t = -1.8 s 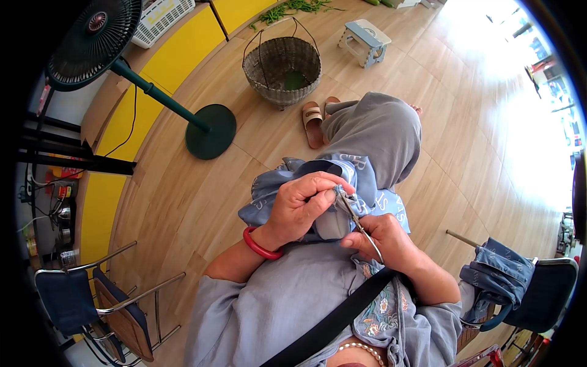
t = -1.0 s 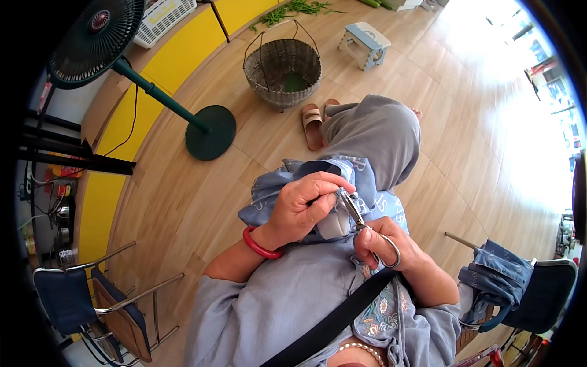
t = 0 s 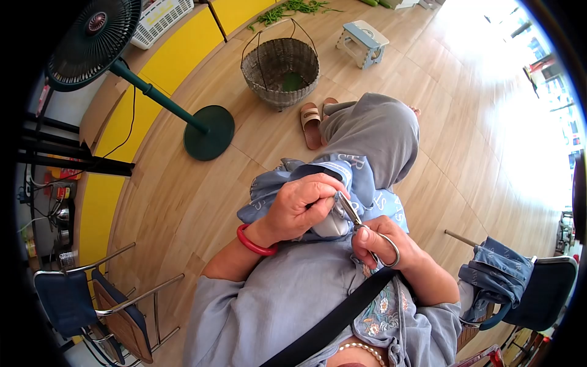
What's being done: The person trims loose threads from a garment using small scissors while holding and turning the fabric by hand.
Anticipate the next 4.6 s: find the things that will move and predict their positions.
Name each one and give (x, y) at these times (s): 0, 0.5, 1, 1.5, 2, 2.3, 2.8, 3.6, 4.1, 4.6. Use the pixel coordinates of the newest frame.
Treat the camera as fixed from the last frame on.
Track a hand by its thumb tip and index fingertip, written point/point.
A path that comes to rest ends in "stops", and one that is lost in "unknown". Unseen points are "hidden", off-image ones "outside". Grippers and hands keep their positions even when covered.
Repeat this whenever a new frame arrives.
small metal scissors: (360, 227) (382, 204) (367, 176) (368, 163) (357, 183) (360, 179) (369, 173) (358, 222) stops
left hand: (330, 198)/(335, 198) (336, 207)/(339, 205) (330, 202)/(333, 200) (313, 190)/(313, 187) (325, 194)/(321, 189) (320, 195)/(317, 193) (323, 193)/(326, 192) stops
right hand: (356, 231)/(367, 257) (378, 201)/(376, 238) (351, 195)/(356, 184) (347, 183)/(351, 171) (338, 191)/(346, 182) (337, 189)/(346, 183) (341, 192)/(354, 184) (363, 217)/(365, 257) (360, 217)/(368, 256) (362, 222)/(368, 256)

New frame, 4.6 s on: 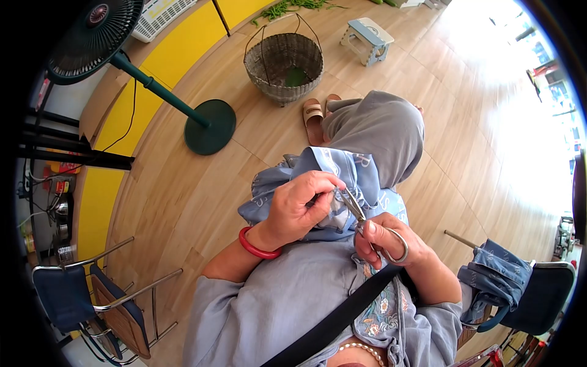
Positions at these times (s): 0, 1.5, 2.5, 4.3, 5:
small metal scissors: (364, 224) (362, 220) (357, 220) (360, 221) (376, 168)
right hand: (368, 223)/(371, 257) (361, 219)/(369, 250) (340, 239)/(370, 235) (354, 229)/(367, 250) (356, 186)/(361, 164)

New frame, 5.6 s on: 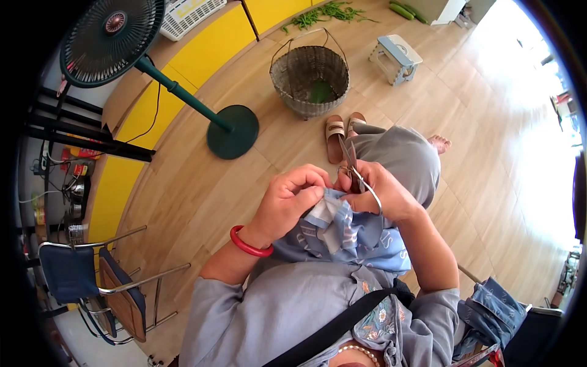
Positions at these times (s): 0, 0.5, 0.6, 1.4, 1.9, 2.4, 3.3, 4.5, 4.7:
small metal scissors: (355, 173) (382, 148) (378, 146) (348, 171) (353, 188) (346, 198) (352, 193) (338, 238) (335, 237)
light blue garment with white lettering: (338, 229) (352, 197) (351, 194) (321, 233) (321, 230) (321, 234) (323, 232) (299, 233) (299, 233)
left hand: (322, 194)/(323, 190) (339, 159)/(343, 157) (333, 156)/(336, 155) (313, 206)/(314, 200) (303, 205)/(310, 194) (319, 217)/(317, 209) (314, 213)/(318, 207) (300, 213)/(302, 208) (301, 215)/(303, 210)
right hand: (341, 201)/(349, 191) (358, 161)/(370, 159) (355, 160)/(367, 156) (328, 200)/(336, 195) (335, 211)/(338, 202) (338, 218)/(338, 203) (344, 209)/(343, 198) (324, 251)/(343, 258) (320, 250)/(339, 256)

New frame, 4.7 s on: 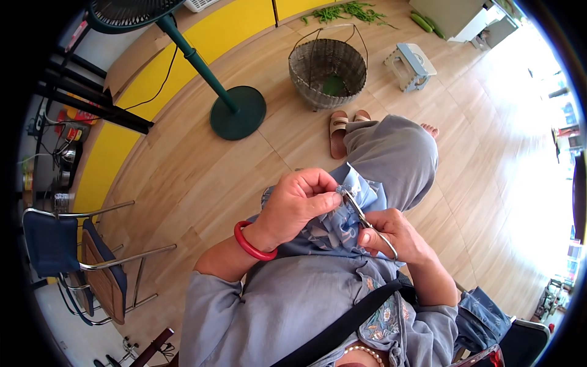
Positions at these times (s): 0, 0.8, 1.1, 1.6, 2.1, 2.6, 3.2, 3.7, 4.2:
small metal scissors: (366, 224) (398, 186) (374, 182) (375, 190) (381, 180) (415, 185) (373, 229) (372, 228) (368, 226)
light blue garment with white lettering: (332, 217) (342, 222) (341, 222) (344, 223) (349, 222) (348, 216) (344, 217) (340, 218) (337, 217)
right hand: (355, 235)/(362, 244) (363, 198)/(367, 172) (357, 200)/(365, 187) (362, 201)/(366, 189) (367, 195)/(374, 186) (394, 204)/(392, 192) (370, 239)/(375, 253) (366, 241)/(370, 249) (353, 247)/(378, 241)

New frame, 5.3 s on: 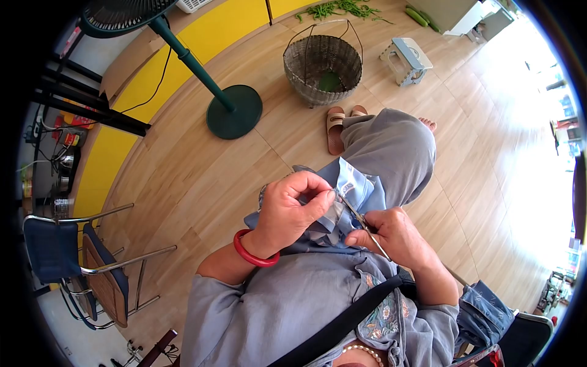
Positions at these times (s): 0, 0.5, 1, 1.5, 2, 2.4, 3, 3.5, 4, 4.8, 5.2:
small metal scissors: (362, 223) (361, 222) (397, 193) (385, 180) (405, 167) (399, 178) (400, 172) (404, 168) (379, 223) (365, 221) (361, 220)
light blue garment with white lettering: (332, 211) (333, 211) (346, 218) (348, 215) (355, 212) (360, 217) (362, 215) (363, 214) (355, 214) (349, 213) (346, 214)
left hand: (330, 195)/(326, 194) (329, 195)/(328, 194) (335, 200)/(334, 199) (337, 204)/(336, 203) (343, 194)/(340, 183) (364, 199)/(360, 191) (353, 199)/(349, 197) (351, 197)/(348, 195) (344, 193)/(351, 189) (345, 194)/(349, 189) (343, 196)/(347, 195)
right hand: (345, 243)/(377, 237) (346, 243)/(377, 236) (371, 208)/(375, 196) (368, 201)/(379, 186) (383, 188)/(396, 177) (380, 196)/(393, 184) (382, 189)/(394, 180) (384, 179)/(391, 175) (384, 226)/(375, 258) (358, 232)/(360, 249) (345, 236)/(368, 239)

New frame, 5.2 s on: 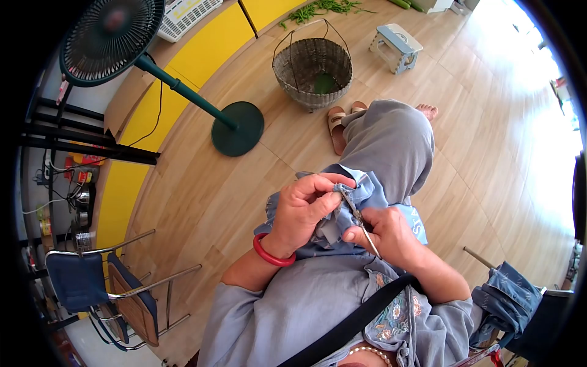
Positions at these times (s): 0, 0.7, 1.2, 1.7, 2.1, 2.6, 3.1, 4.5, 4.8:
small metal scissors: (359, 219) (401, 208) (376, 175) (368, 184) (381, 174) (374, 182) (378, 183) (384, 235) (380, 233)
light blue garment with white lettering: (339, 215) (342, 214) (347, 216) (350, 216) stops
left hand: (333, 197)/(337, 196) (339, 199)/(344, 199) (337, 204)/(340, 201) (341, 205)/(342, 200) (336, 200)/(336, 199) (350, 200)/(350, 198) (349, 206)/(344, 209) (350, 217)/(347, 215) (350, 218)/(346, 214)
right hand: (341, 237)/(370, 237) (363, 222)/(385, 214) (359, 190)/(363, 184) (365, 190)/(370, 185) (366, 188)/(371, 182) (370, 191)/(373, 187) (372, 191)/(375, 186) (372, 258)/(396, 246) (367, 254)/(391, 239)

